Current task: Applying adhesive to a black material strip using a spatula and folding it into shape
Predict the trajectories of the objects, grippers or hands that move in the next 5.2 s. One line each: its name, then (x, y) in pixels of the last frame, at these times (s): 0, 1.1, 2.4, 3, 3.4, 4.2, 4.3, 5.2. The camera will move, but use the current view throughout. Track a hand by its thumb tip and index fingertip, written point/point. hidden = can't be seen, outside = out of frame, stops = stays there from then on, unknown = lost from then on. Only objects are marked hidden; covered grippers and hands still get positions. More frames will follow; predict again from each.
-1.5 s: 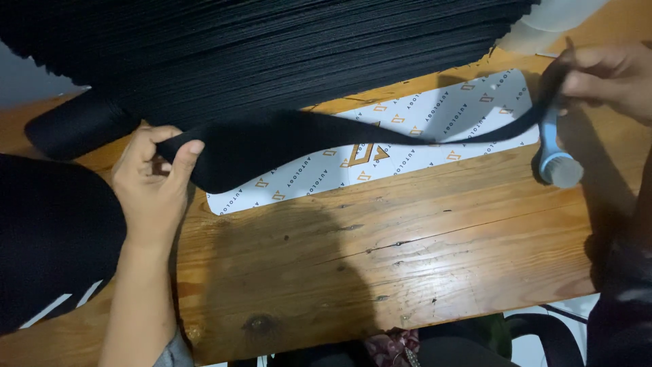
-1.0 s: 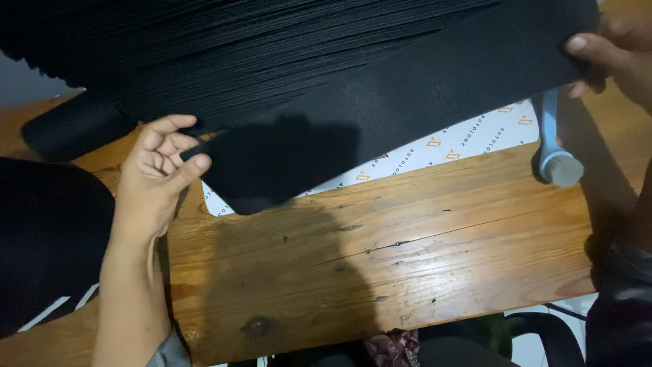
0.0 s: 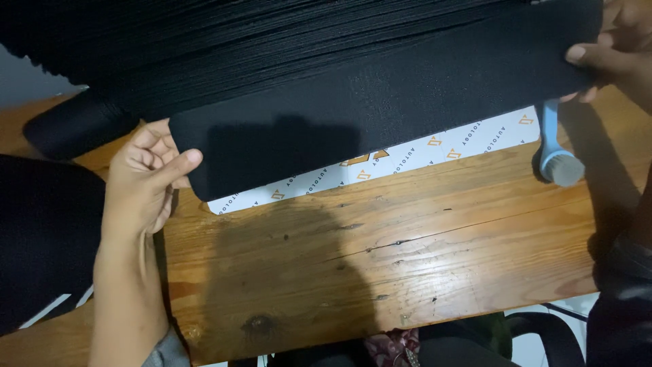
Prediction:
black fabric strip: (385, 100) (369, 117) (380, 126) (367, 125) (369, 116) (352, 133) (351, 132) (352, 122)
white printed card: (375, 161) (375, 161) (387, 170) (388, 156) stops
left hand: (198, 155)/(186, 125) (188, 159)/(186, 156) (229, 174)/(228, 129) (241, 181)/(235, 158) (256, 206)/(230, 145) (222, 154)/(218, 139) (219, 152)/(215, 139) (226, 155)/(221, 142)
right hand: (566, 52)/(570, 21) (543, 73)/(545, 70) (550, 63)/(538, 53) (507, 93)/(514, 78) (517, 79)/(524, 55) (500, 120)/(495, 40) (498, 129)/(489, 48) (474, 139)/(467, 55)

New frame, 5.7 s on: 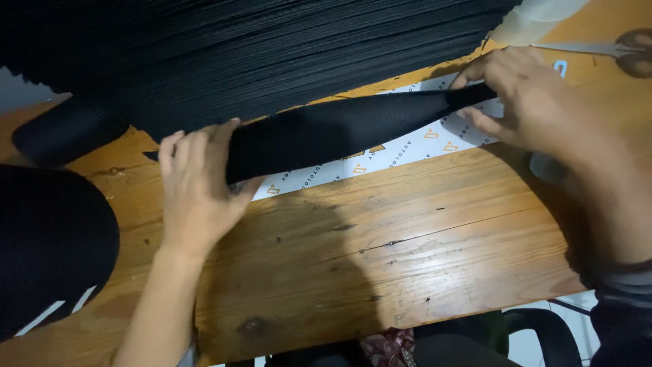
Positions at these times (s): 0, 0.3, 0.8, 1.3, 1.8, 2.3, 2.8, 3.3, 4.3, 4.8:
black fabric strip: (326, 131) (321, 131) (317, 135) (317, 141) stops
light blue brush: (546, 163) (546, 163) (546, 163) (546, 163) (546, 163) (546, 163) (560, 127) (555, 105) (473, 100) (480, 118)
left hand: (265, 179)/(235, 120) (297, 150)/(279, 130) (287, 169)/(279, 115) (314, 192)/(295, 131) (318, 195)/(295, 130) (372, 197)/(378, 151) (375, 194)/(379, 151) (367, 195)/(378, 152) stops
right hand: (466, 112)/(458, 88) (467, 101)/(462, 85) (454, 138)/(443, 77) (463, 157)/(443, 71) (456, 146)/(429, 106) (444, 149)/(434, 115) (570, 109)/(602, 66) (559, 126)/(556, 19) (497, 105)/(484, 95) (504, 132)/(488, 130)

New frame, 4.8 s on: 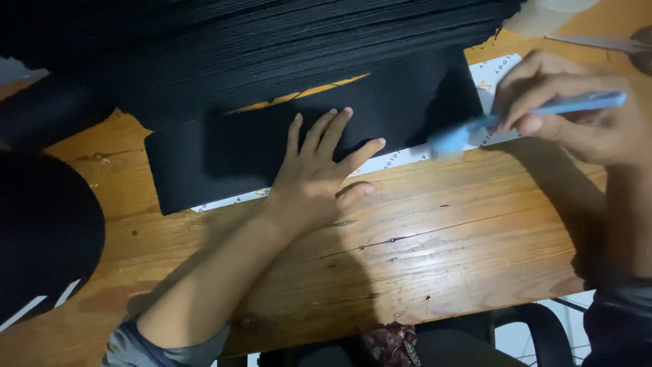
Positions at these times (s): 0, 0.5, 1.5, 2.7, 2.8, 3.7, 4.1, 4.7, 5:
black fabric strip: (315, 133) (316, 132) (315, 131) (315, 133) (315, 132) (316, 134) (318, 132) (322, 129) (328, 142)
light blue brush: (514, 117) (528, 138) (475, 112) (510, 176) (560, 152) (548, 156) stops
left hand: (368, 189)/(381, 143) (369, 190)/(382, 143) (373, 190)/(374, 137) (374, 192)/(373, 134) (373, 192)/(373, 133) (373, 194)/(375, 135) (361, 177)/(359, 126) (297, 173)/(287, 140) (289, 192)/(281, 162)
right hand: (520, 130)/(502, 127) (555, 110)/(537, 119) (503, 86)/(479, 120) (486, 122)/(501, 175) (544, 82)/(546, 135) (478, 130)/(477, 89) (466, 143)/(455, 109) (475, 126)/(481, 125) (479, 145)/(473, 139)

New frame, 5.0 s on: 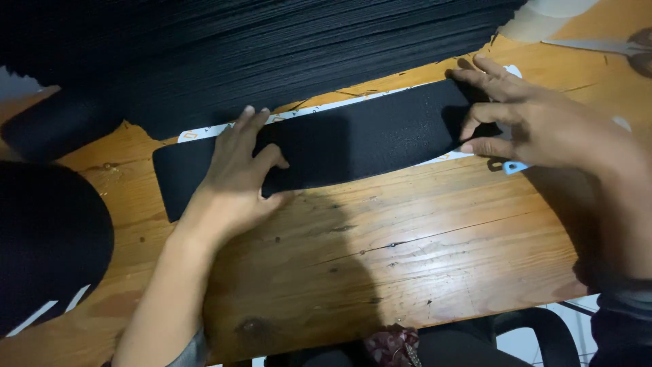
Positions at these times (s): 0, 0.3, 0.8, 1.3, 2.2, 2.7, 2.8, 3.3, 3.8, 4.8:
black fabric strip: (326, 149) (327, 148) (326, 147) (323, 142) (336, 129) (342, 131) (343, 131) (344, 126) (346, 123) (341, 119)
left hand: (289, 198)/(281, 169) (291, 196)/(281, 171) (290, 200)/(285, 170) (288, 170)/(273, 139) (273, 194)/(237, 106) (251, 172)/(235, 149) (249, 173)/(229, 156) (247, 165)/(236, 150) (249, 161)/(232, 156) (240, 155)/(233, 152)
right hand: (475, 150)/(469, 144) (476, 149)/(476, 143) (474, 145)/(476, 132) (479, 131)/(475, 87) (530, 103)/(490, 84) (497, 107)/(489, 84) (489, 109)/(489, 86) (489, 101)/(494, 93) (492, 94)/(504, 95) (464, 93)/(471, 87)

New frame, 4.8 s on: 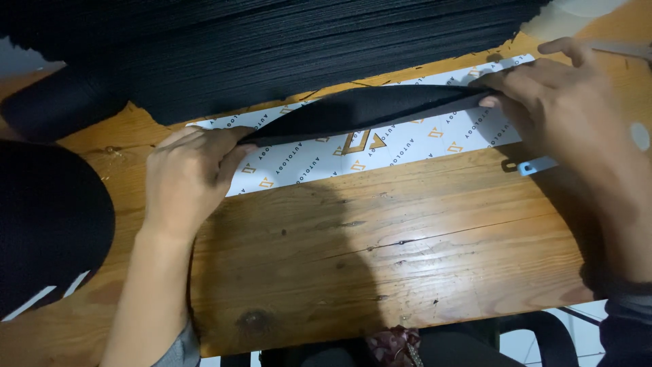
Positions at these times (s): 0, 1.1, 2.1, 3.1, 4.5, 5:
left hand: (251, 144)/(244, 140) (257, 150)/(246, 135) (246, 158)/(244, 125) (248, 147)/(238, 140) (253, 158)/(247, 129) (252, 170)/(246, 114)
right hand: (484, 90)/(492, 84) (482, 96)/(512, 96) (494, 112)/(527, 100) (472, 92)/(480, 76) (480, 99)/(504, 80) (486, 112)/(491, 70)

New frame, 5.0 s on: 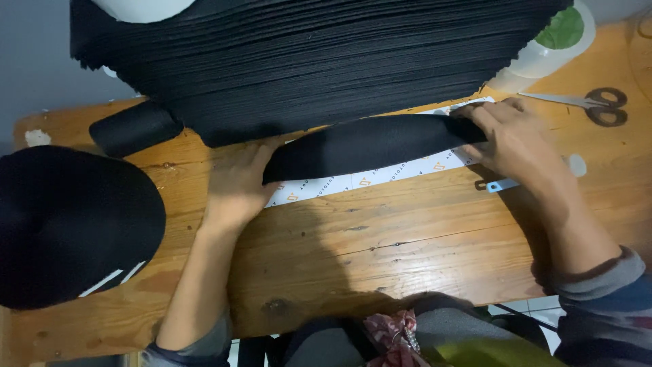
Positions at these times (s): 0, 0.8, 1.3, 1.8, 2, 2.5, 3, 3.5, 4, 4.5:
left hand: (280, 185)/(278, 142) (256, 171)/(248, 155) (247, 164)/(246, 149) (250, 173)/(245, 151) (247, 173)/(238, 159) (249, 172)/(244, 165) (271, 183)/(265, 155) (277, 175)/(270, 154) (289, 168)/(277, 163) (293, 171)/(287, 166)
right hand: (463, 145)/(464, 115) (468, 146)/(466, 109) (469, 139)/(480, 116) (474, 149)/(481, 114) (480, 144)/(490, 109) (485, 123)/(489, 117) (473, 131)/(474, 112) (472, 156)/(469, 99) (441, 159)/(452, 136) (441, 149)/(451, 141)

